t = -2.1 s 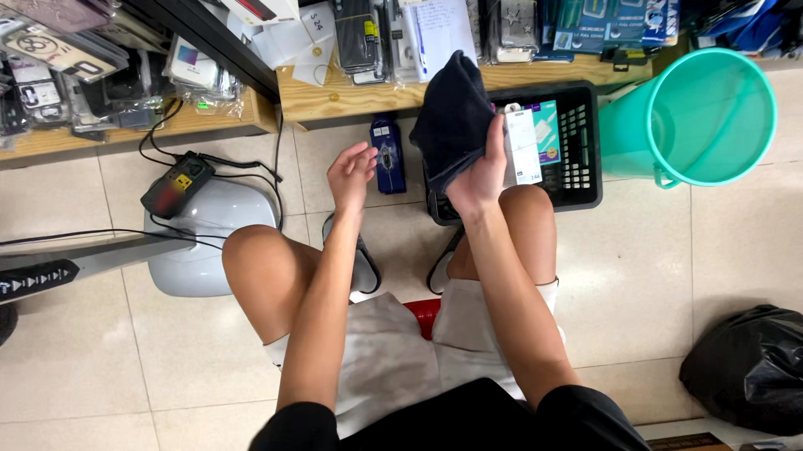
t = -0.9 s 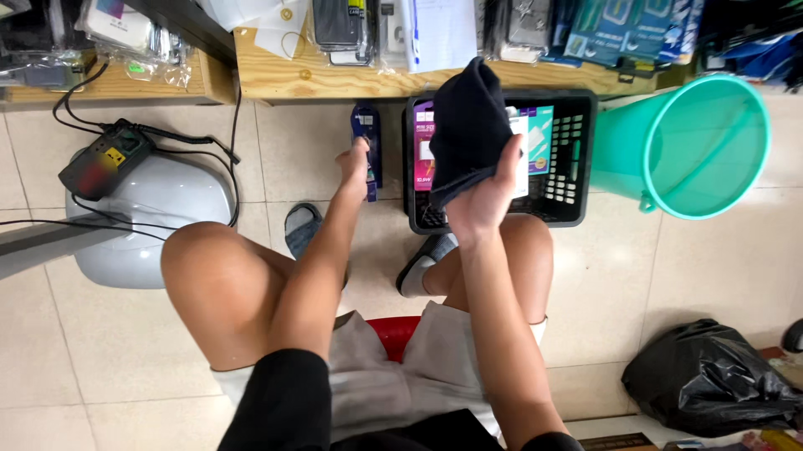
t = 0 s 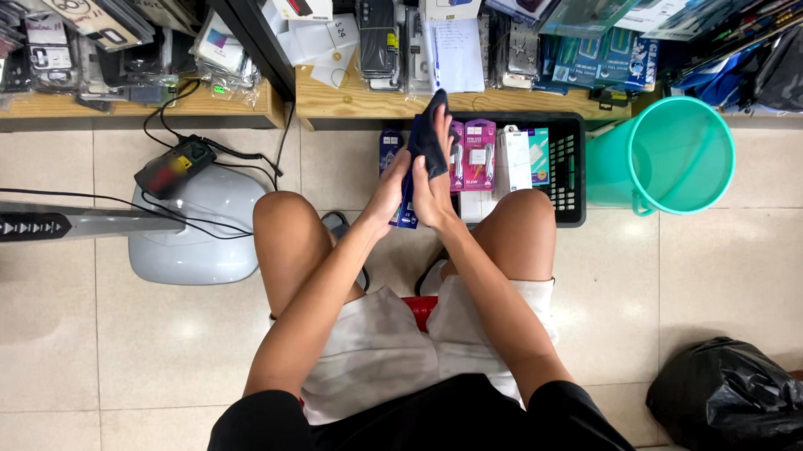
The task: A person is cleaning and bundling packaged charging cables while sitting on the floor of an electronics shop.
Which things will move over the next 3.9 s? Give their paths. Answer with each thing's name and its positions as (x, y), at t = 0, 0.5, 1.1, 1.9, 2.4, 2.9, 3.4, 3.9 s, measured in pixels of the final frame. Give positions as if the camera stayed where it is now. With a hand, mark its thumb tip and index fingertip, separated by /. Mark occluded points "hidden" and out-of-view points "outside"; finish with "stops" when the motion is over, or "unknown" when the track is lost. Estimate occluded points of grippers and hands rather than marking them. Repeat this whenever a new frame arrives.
dark navy cloth: (429, 135) (470, 124) (430, 136) (446, 158) (405, 176) (464, 111) (489, 133) (437, 147)
blue charging cable box: (409, 182) (412, 134) (408, 139) (395, 124) (390, 134) (443, 179) (424, 138) (413, 144)
left hand: (406, 153)/(417, 138) (386, 130)/(403, 114) (407, 139)/(384, 103) (411, 129)/(367, 93) (387, 123)/(379, 94) (439, 169)/(453, 151) (393, 124)/(420, 111) (414, 133)/(391, 98)
right hand: (421, 155)/(437, 112) (517, 113)/(467, 99) (430, 146)/(430, 107) (485, 146)/(439, 126) (393, 207)/(395, 154) (463, 130)/(467, 87) (537, 122)/(471, 106) (440, 148)/(433, 118)

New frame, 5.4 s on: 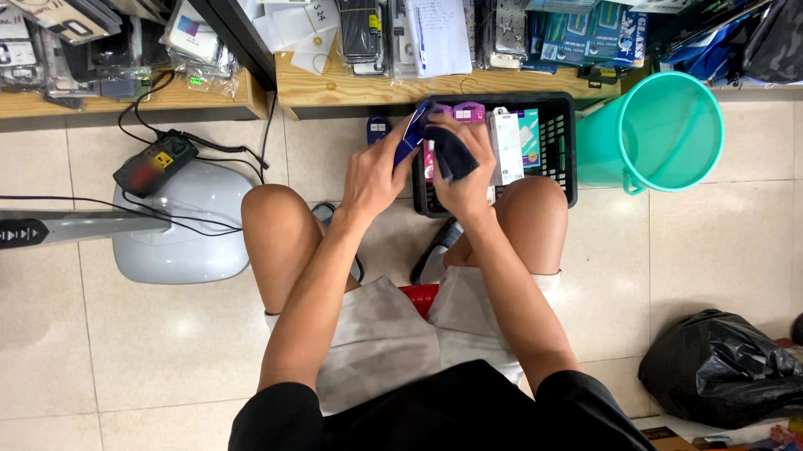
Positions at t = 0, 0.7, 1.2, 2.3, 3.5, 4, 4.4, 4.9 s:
dark navy cloth: (450, 150) (457, 141) (456, 138) (421, 182) (413, 189) (435, 163) (443, 139) (416, 167)
blue charging cable box: (412, 134) (417, 140) (428, 130) (357, 148) (366, 134) (402, 150) (402, 149) (362, 120)
left hand: (414, 150)/(413, 120) (420, 153)/(419, 125) (416, 161)/(435, 108) (312, 115)/(348, 114) (336, 95)/(350, 93) (392, 122)/(388, 110) (401, 125)/(386, 103) (358, 89)/(351, 80)
right hand: (437, 141)/(426, 135) (447, 135)/(443, 129) (445, 127)/(442, 121) (401, 188)/(394, 172) (412, 162)/(398, 154) (419, 160)/(414, 149) (415, 126)/(420, 127) (391, 153)/(402, 162)

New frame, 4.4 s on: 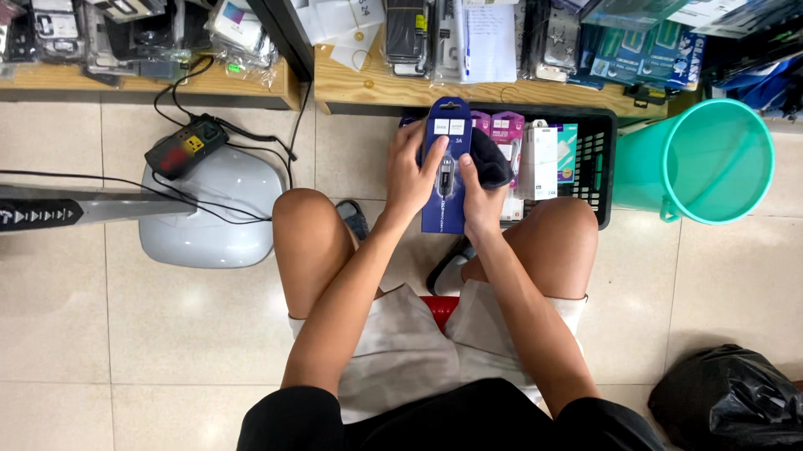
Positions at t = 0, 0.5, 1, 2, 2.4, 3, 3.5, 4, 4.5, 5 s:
dark navy cloth: (488, 160) (452, 181) (406, 199) (413, 174) (411, 188) (458, 192) (426, 186) (461, 135) (500, 155) (432, 182)
blue charging cable box: (445, 168) (406, 132) (373, 158) (350, 152) stops
blue charging cable box: (411, 136) (411, 136) (411, 136) (403, 141) (403, 136) (429, 137) (411, 130) (449, 199) (445, 169) (413, 138)
left hand: (444, 140)/(430, 114) (406, 101)/(398, 89) (471, 119)/(457, 98) (490, 154)/(478, 130) (478, 134)/(463, 104) (424, 120)/(424, 122) (392, 122)/(404, 115) (438, 157)/(453, 153) (414, 150)/(442, 142) (403, 131)/(392, 109)
right hand: (461, 144)/(465, 145) (428, 164)/(438, 174) (385, 176)/(403, 186) (390, 173)/(415, 185) (395, 169)/(417, 184) (429, 190)/(446, 169) (413, 222)/(409, 184) (457, 147)/(460, 105) (552, 113)/(527, 136) (424, 198)/(433, 153)

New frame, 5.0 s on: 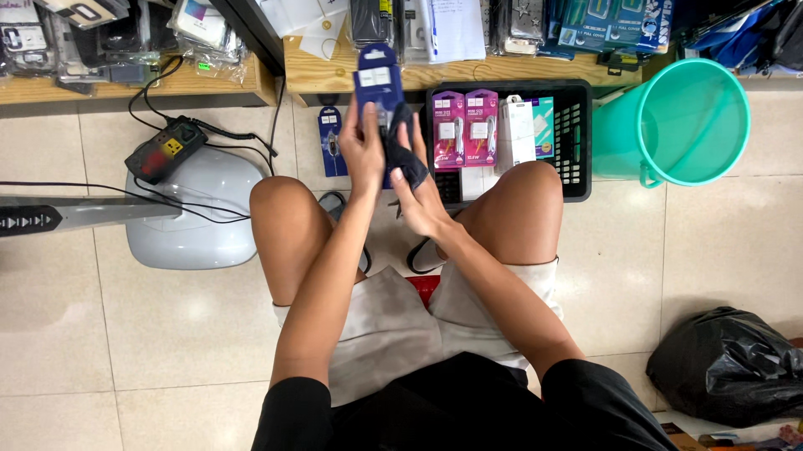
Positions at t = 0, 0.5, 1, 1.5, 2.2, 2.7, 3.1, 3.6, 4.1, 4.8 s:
dark navy cloth: (403, 153) (460, 86) (428, 155) (426, 128) (494, 110) (424, 155) (412, 166) (411, 141) (458, 99) (471, 126)
blue charging cable box: (380, 110) (426, 159) (384, 108) (410, 155) (441, 140) (383, 104) (348, 99) (384, 127) (414, 165) (406, 169)
left hand: (372, 106)/(359, 85) (421, 141)/(419, 122) (394, 103)/(343, 88) (409, 122)/(412, 100) (425, 132)/(426, 105) (347, 93)/(345, 72) (337, 79)/(302, 59) (377, 102)/(357, 79) (420, 137)/(415, 99) (420, 144)/(420, 94)
right hand: (396, 170)/(401, 124) (471, 105)/(469, 76) (445, 148)/(426, 118) (425, 138)/(420, 111) (539, 111)/(498, 80) (439, 160)/(423, 128) (417, 181)/(398, 143) (418, 160)/(400, 120) (455, 106)/(454, 85) (422, 127)/(438, 129)

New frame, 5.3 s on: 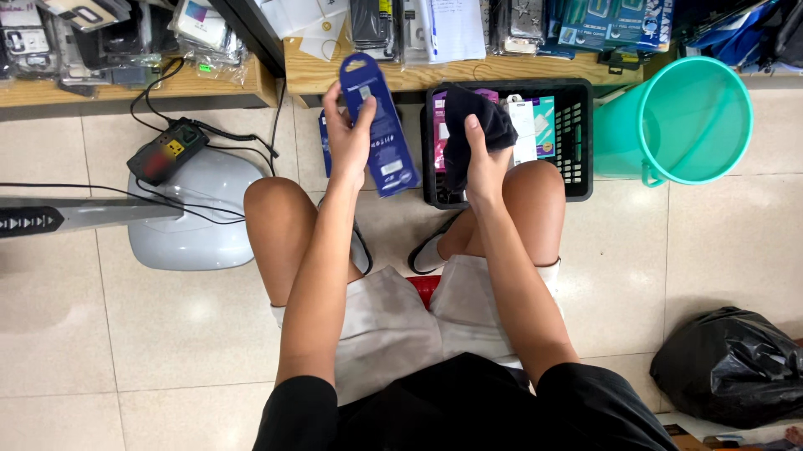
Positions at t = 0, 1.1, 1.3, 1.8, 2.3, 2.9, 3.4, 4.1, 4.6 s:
dark navy cloth: (474, 132) (452, 140) (482, 129) (438, 128) (480, 129) (477, 137) (414, 164) (384, 183) (354, 172)
blue charging cable box: (379, 125) (345, 102) (403, 119) (409, 185) (411, 177) (404, 180) (363, 131) (359, 144) (331, 140)
left hand: (371, 99)/(346, 85) (337, 87)/(295, 88) (411, 120)/(401, 95) (429, 156)/(431, 123) (426, 172)/(420, 109) (425, 163)/(423, 107) (357, 109)/(335, 91) (454, 130)/(432, 102) (451, 123)/(440, 102)
right hand: (473, 120)/(481, 107) (443, 139)/(450, 137) (484, 117)/(495, 121) (430, 138)/(426, 105) (488, 104)/(484, 108) (433, 138)/(464, 158) (388, 173)/(400, 131) (362, 174)/(376, 174) (341, 164)/(350, 166)

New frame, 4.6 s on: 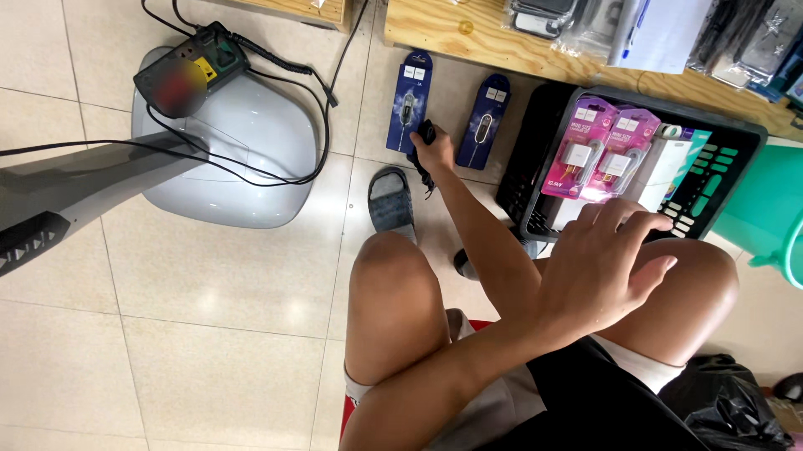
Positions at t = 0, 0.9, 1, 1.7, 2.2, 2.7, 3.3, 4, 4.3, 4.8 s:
dark navy cloth: (424, 148) (474, 169) (476, 161) (541, 216) (655, 309) (609, 268) (595, 242) (611, 244) (580, 311) (596, 280)
blue charging cable box: (484, 123) (483, 121) (483, 119) (570, 182) (528, 238) (571, 257) (588, 352) (611, 307) (532, 226) (533, 238)
left hand: (664, 259)/(661, 222) (662, 261)/(660, 228) (657, 258)/(657, 227) (608, 186)/(518, 125) (494, 180)/(529, 171) (540, 197)/(572, 181) (597, 247)/(617, 270) (612, 278)/(606, 207) (532, 189)/(483, 139) (539, 195)/(518, 150)
right hand: (412, 134)/(420, 136) (455, 150)/(499, 149) (457, 150)/(494, 149) (513, 201)/(529, 195) (706, 305)/(674, 268) (627, 277)/(633, 255) (576, 267)/(584, 243) (696, 266)/(660, 215) (570, 335)/(570, 304) (591, 307)/(595, 259)

